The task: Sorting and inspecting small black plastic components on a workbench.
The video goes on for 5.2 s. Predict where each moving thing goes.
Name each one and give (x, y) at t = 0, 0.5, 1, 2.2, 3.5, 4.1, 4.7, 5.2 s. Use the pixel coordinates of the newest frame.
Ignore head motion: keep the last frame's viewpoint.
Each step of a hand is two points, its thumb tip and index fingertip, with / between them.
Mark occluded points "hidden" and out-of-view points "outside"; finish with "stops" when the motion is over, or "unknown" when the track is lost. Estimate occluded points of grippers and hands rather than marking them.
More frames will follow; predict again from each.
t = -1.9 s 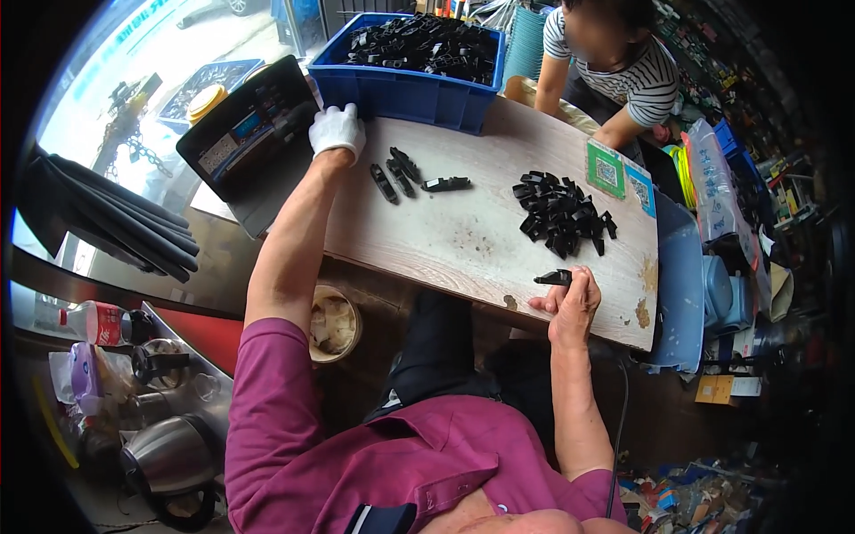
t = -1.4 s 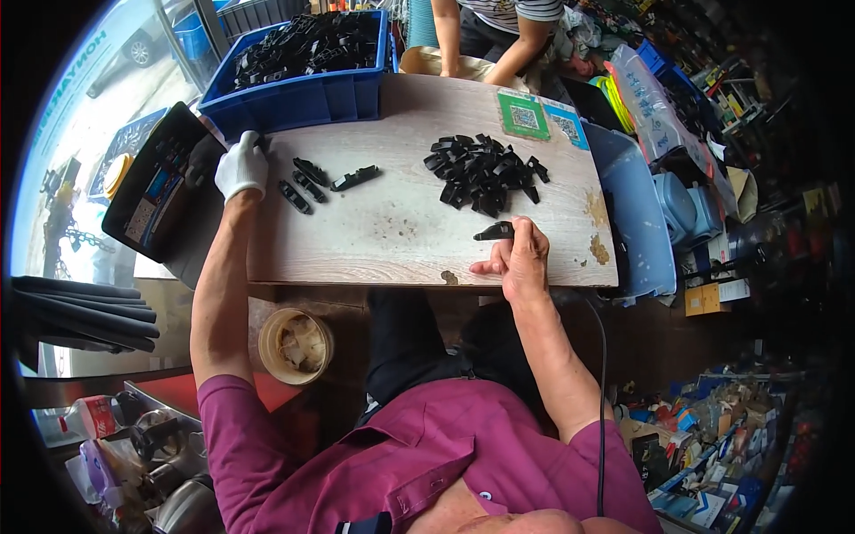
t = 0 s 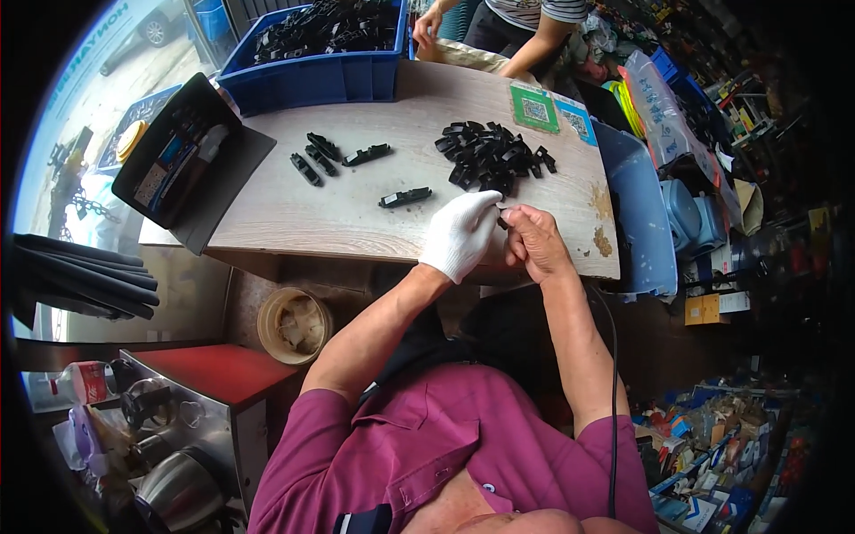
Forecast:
long black plastic housing: (405, 198) (405, 198) (436, 201) (510, 225) hidden hidden hidden hidden
long black plastic housing: (366, 155) (366, 155) (366, 155) (366, 155) (393, 158) (388, 165) stops
small black plastic clip: (504, 219) (491, 210) (506, 216) (522, 222) hidden hidden hidden hidden
small black plastic clip: hidden hidden hidden hidden (510, 187) (508, 188) (471, 195) (475, 195)
left hand: (493, 212)/(494, 197) (479, 202)/(480, 196) (437, 209)/(427, 204) (450, 189)/(443, 170) (427, 180)/(428, 167) (455, 193)/(457, 189) (455, 191)/(460, 182) (463, 193)/(463, 173)
right hand: (508, 209)/(507, 223) (495, 207)/(485, 216) (516, 202)/(509, 224) (533, 207)/(526, 229) (490, 192)/(499, 181) (488, 191)/(498, 184) (471, 192)/(477, 198) (470, 186)/(468, 203)

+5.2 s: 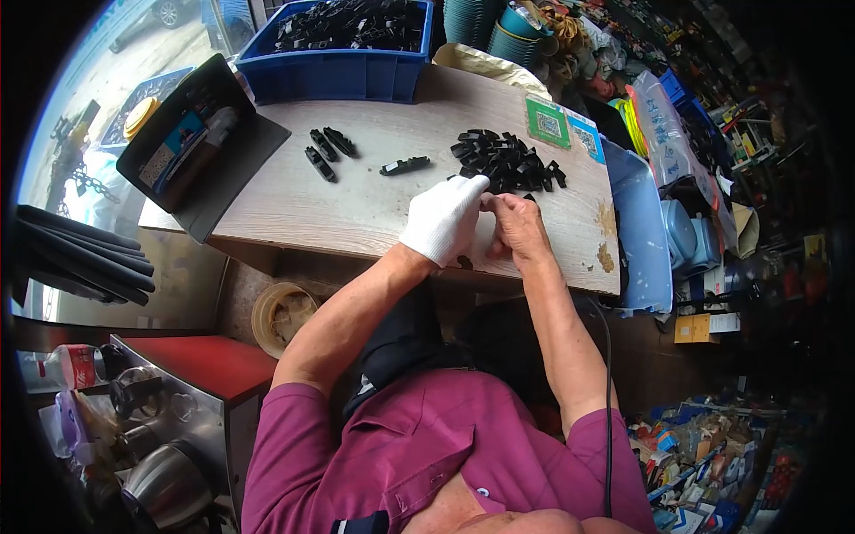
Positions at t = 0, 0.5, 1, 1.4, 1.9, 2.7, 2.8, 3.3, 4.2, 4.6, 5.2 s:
long black plastic housing: (405, 166) (405, 166) (432, 184) (455, 201) (491, 220) (613, 195) hidden hidden hidden hidden hidden
small black plastic clip: (486, 203) (492, 203) (491, 216) (505, 213) (502, 217) (621, 203) hidden hidden hidden hidden hidden
small black plastic clip: hidden (456, 183) (456, 183) (456, 183) (456, 183) (464, 194) (464, 196) (469, 202) (476, 205) (469, 209) (479, 211)
left hand: (475, 200)/(477, 181) (478, 208)/(480, 186) (447, 186)/(438, 165) (454, 204)/(448, 197) (482, 209)/(481, 205) (458, 188)/(454, 186) (458, 191)/(452, 189) (456, 204)/(455, 201) (471, 203)/(475, 191) (457, 195)/(460, 192) (332, 183)/(325, 181)
right hand: (482, 194)/(478, 211) (497, 194)/(494, 218) (500, 201)/(494, 224) (515, 201)/(507, 223) (514, 209)/(505, 225) (631, 200)/(618, 207) (631, 202)/(622, 207) (486, 199)/(488, 197) (481, 197)/(476, 205) (476, 201)/(471, 210) (490, 198)/(488, 217)

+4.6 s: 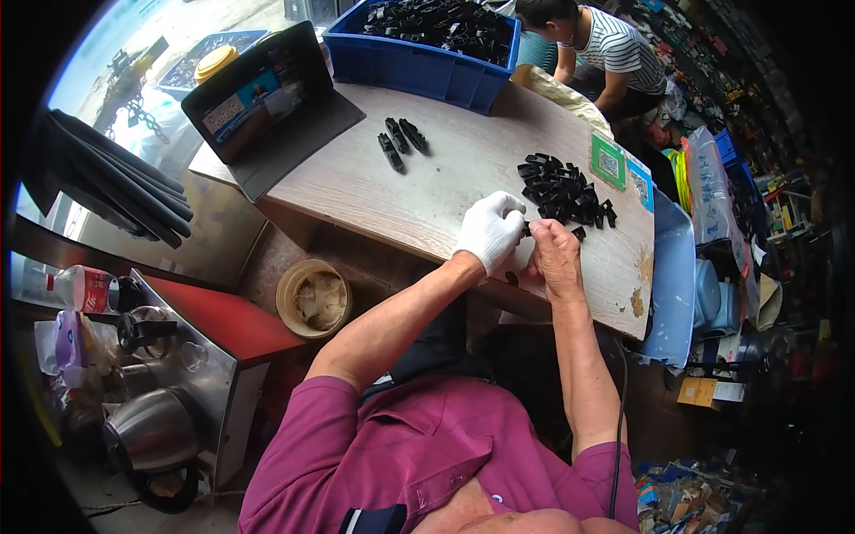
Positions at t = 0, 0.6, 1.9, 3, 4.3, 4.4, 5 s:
long black plastic housing: (390, 152) (401, 160) (537, 240) hidden hidden hidden hidden
long black plastic housing: (397, 135) (397, 135) (397, 135) (452, 174) (466, 186) (466, 186) (518, 242)
small black plastic clip: (528, 228) (537, 233) (548, 240) hidden hidden hidden hidden
small black plastic clip: (578, 232) (578, 232) (578, 232) (578, 232) (538, 246) (539, 247) (554, 242)
left hand: (517, 213)/(519, 210) (399, 173)/(393, 170) (525, 233)/(528, 229) (441, 174)/(443, 168) (530, 251)/(529, 243) (529, 251)/(530, 240) (512, 242)/(512, 232)
right hand: (534, 223)/(525, 230) (547, 223)/(541, 240) (559, 233)/(547, 248) (602, 239)/(608, 232) (543, 230)/(537, 244) (544, 229)/(538, 245) (567, 235)/(556, 248)

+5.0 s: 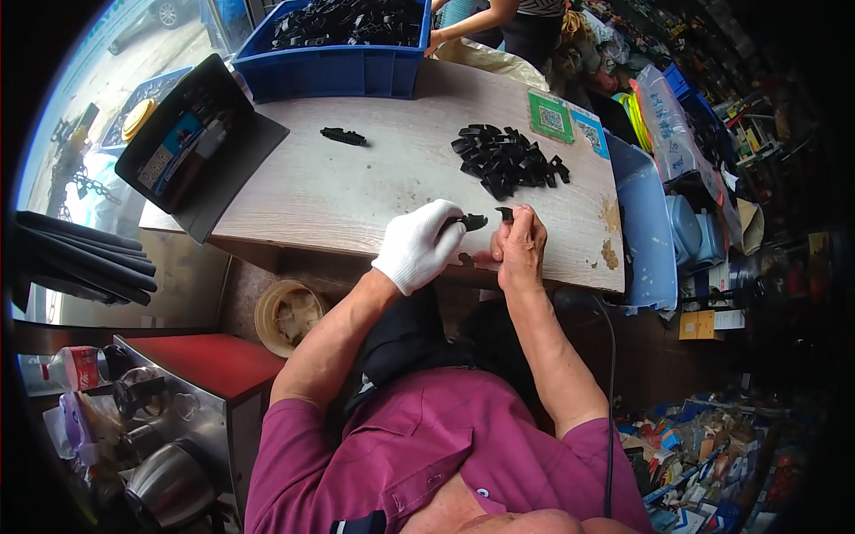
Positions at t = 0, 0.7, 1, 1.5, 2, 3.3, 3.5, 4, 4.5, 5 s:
long black plastic housing: (465, 222) (508, 226) (550, 202) hidden hidden hidden hidden hidden hidden hidden
long black plastic housing: (343, 136) (343, 136) (361, 139) (383, 143) (403, 149) (414, 183) (414, 183) (426, 187) (486, 223) (508, 223)
small black plastic clip: (505, 212) (512, 224) (561, 202) hidden hidden hidden hidden hidden hidden hidden
small black plastic clip: hidden hidden hidden hidden (552, 178) (490, 206) (490, 207) (502, 215) (506, 213) (511, 221)
left hand: (458, 223)/(457, 213) (499, 219)/(500, 204) (381, 145)/(376, 129) (362, 134)/(354, 139) (386, 158)/(388, 156) (478, 194)/(480, 187) (480, 200)/(481, 198) (420, 195)/(412, 189) (476, 222)/(478, 214) (503, 216)/(500, 196)
right hand: (517, 202)/(509, 218) (519, 214)/(516, 232) (573, 195)/(565, 216) (563, 178)/(569, 186) (552, 180)/(556, 181) (500, 201)/(486, 207) (493, 207)/(487, 216) (512, 202)/(505, 224) (518, 203)/(508, 223) (518, 213)/(513, 231)

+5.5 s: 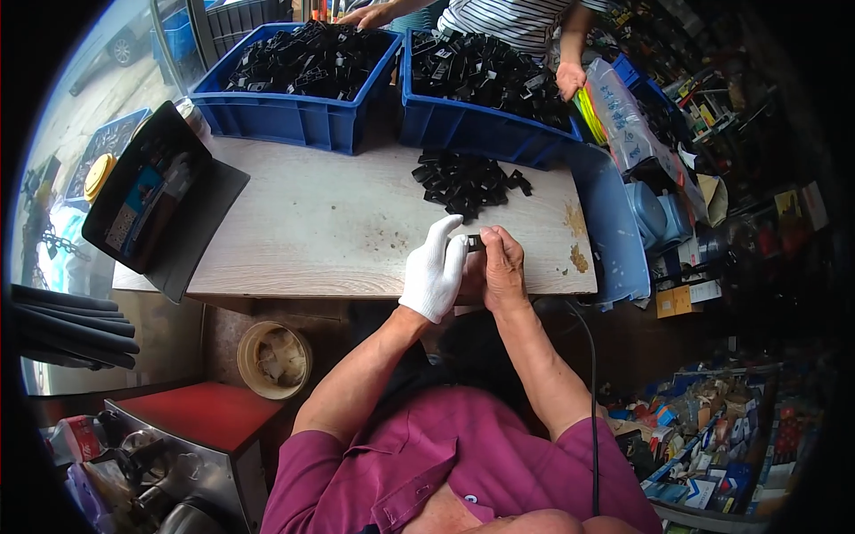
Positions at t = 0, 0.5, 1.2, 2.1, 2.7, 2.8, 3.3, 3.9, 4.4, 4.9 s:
left hand: (460, 241)/(455, 217) (467, 247)/(462, 230) (459, 249)/(459, 231) (439, 245)/(440, 231) (445, 244)/(444, 229) (447, 245)/(447, 231) (455, 250)/(453, 232) stops
right hand: (486, 226)/(483, 243) (611, 188)/(597, 195) (551, 240)/(542, 244) (529, 296)/(518, 298) (496, 317)/(489, 320) (494, 316)/(486, 319) (494, 317)/(485, 320) (487, 322)/(479, 326) stops

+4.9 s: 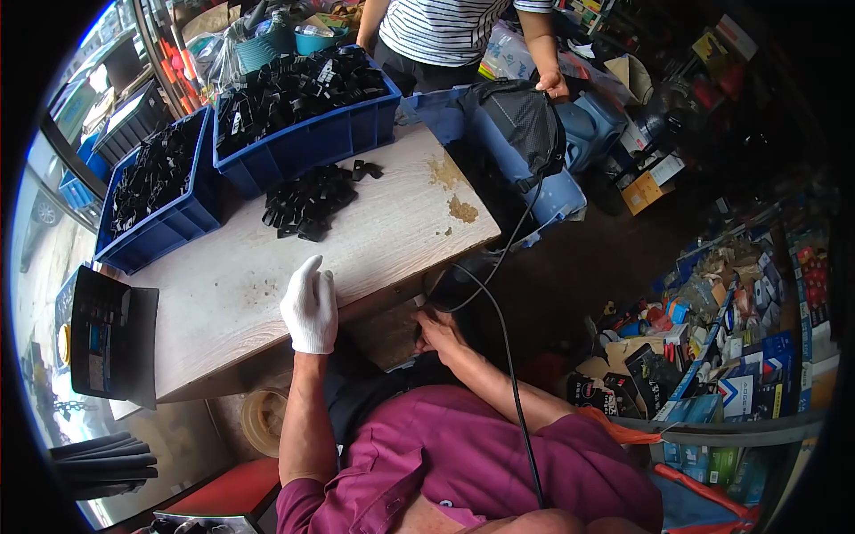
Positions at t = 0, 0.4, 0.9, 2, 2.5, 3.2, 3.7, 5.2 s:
left hand: (323, 275)/(317, 258) (324, 276)/(316, 258) (323, 277)/(317, 261) (331, 279)/(323, 262) (334, 278)/(325, 261) (327, 217)/(296, 195) (309, 206)/(287, 191) (286, 207)/(274, 197)
right hand: (415, 312)/(412, 317) (415, 316)/(411, 322) (403, 331)/(410, 336) (427, 326)/(431, 329) (421, 331)/(427, 333) (423, 333)/(430, 336) stops

